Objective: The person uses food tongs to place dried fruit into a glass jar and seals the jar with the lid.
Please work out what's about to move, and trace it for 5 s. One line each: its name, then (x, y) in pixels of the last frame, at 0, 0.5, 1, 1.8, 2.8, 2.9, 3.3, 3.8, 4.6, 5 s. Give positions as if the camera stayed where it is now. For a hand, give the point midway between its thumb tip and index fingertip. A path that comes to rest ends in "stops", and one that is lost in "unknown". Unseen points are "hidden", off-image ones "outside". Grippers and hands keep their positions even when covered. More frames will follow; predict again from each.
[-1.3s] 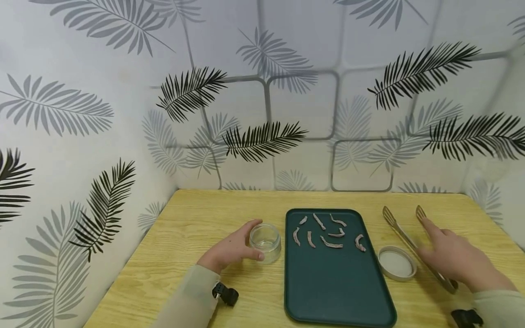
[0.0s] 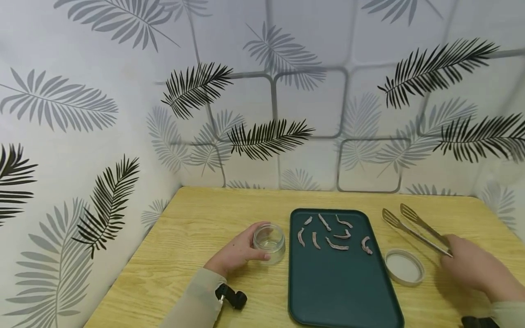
metal food tongs: (427, 233) (388, 217) (374, 226) (378, 229) (378, 227) (378, 228) (378, 229) (376, 227) (376, 226) (372, 224)
dried fruit strip: (343, 221) (343, 221) (343, 221) (343, 221) (340, 222) (340, 222) (342, 220) (342, 220) (348, 216) (340, 211)
right hand: (430, 239) (390, 226) (375, 229) (382, 233) (380, 229) (381, 230) (382, 230) (379, 228) (380, 229) (376, 227)

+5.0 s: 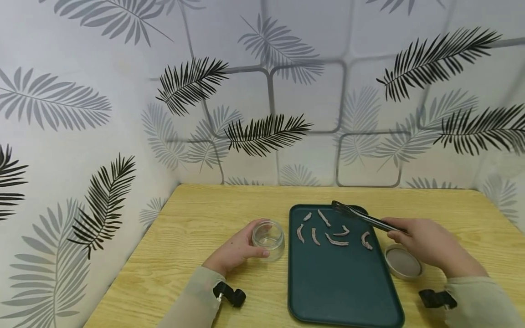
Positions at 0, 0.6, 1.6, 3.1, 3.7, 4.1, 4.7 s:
metal food tongs: (371, 220) (341, 220) (306, 239) (348, 221) (353, 226) stops
dried fruit strip: (339, 207) (308, 209) (266, 239) hidden hidden hidden hidden
right hand: (375, 223) (351, 224) (320, 240) (356, 224) stops

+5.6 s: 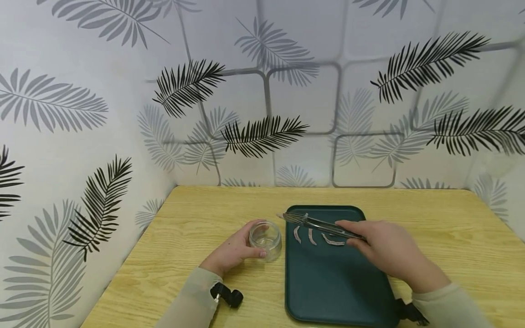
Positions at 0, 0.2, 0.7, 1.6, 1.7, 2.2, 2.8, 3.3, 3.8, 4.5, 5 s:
metal food tongs: (325, 227) (317, 231) (307, 235) (330, 220) (332, 220) (336, 222) (334, 224) (334, 226) (335, 226) (336, 220) (317, 222)
dried fruit strip: (284, 217) (276, 221) (264, 225) (265, 240) hidden hidden hidden hidden hidden hidden hidden
short dried fruit piece: (304, 217) (304, 217) (304, 217) (304, 217) (304, 217) (304, 217) (304, 217) (304, 217) (306, 219) (306, 210) (282, 213)
right hand: (335, 228) (330, 232) (322, 236) (338, 224) (340, 224) (342, 225) (340, 226) (341, 228) (342, 228) (344, 222) (329, 225)

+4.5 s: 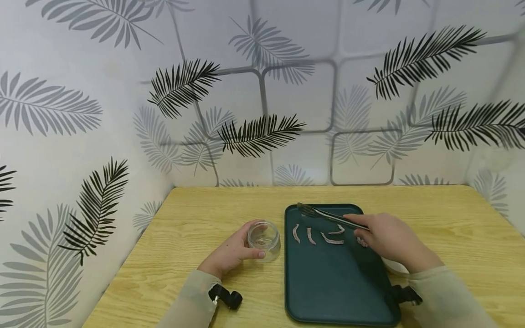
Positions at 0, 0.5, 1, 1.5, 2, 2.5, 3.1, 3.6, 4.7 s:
metal food tongs: (335, 219) (314, 221) (305, 231) (305, 230) (324, 227) (329, 232) (329, 232) (329, 230) (318, 223)
short dried fruit piece: (304, 209) (280, 213) (269, 223) (265, 239) hidden hidden hidden hidden hidden
dried fruit strip: (295, 233) (295, 233) (295, 233) (295, 233) (295, 233) (295, 233) (295, 233) (294, 225) (276, 214)
right hand: (342, 220) (327, 224) (317, 232) (319, 231) (334, 226) (338, 230) (337, 232) (338, 229) (330, 224)

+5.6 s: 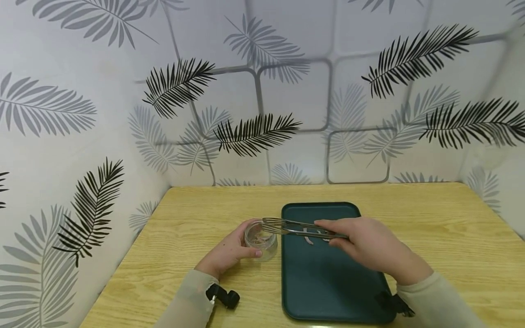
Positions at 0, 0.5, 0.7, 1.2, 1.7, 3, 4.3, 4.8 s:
metal food tongs: (305, 230) (315, 224) (325, 224) (338, 229) (339, 233) (335, 224) (305, 229) (330, 226)
dried fruit strip: (307, 237) (307, 237) (307, 237) (307, 237) (307, 237) (302, 219) (266, 233) (263, 237)
right hand: (317, 229) (329, 223) (335, 222) (345, 226) (346, 229) (341, 222) (318, 229) (342, 226)

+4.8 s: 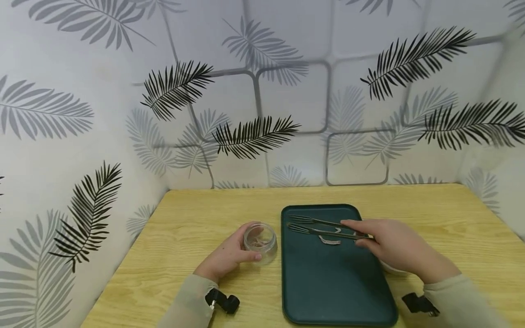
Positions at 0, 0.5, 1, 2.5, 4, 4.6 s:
metal food tongs: (330, 229) (360, 236) (363, 240) (323, 228) (360, 224) (370, 231)
dried fruit strip: (329, 241) (329, 241) (326, 236) (286, 223) (261, 240) hidden
right hand: (342, 228) (367, 234) (373, 238) (336, 228) (366, 224) (378, 230)

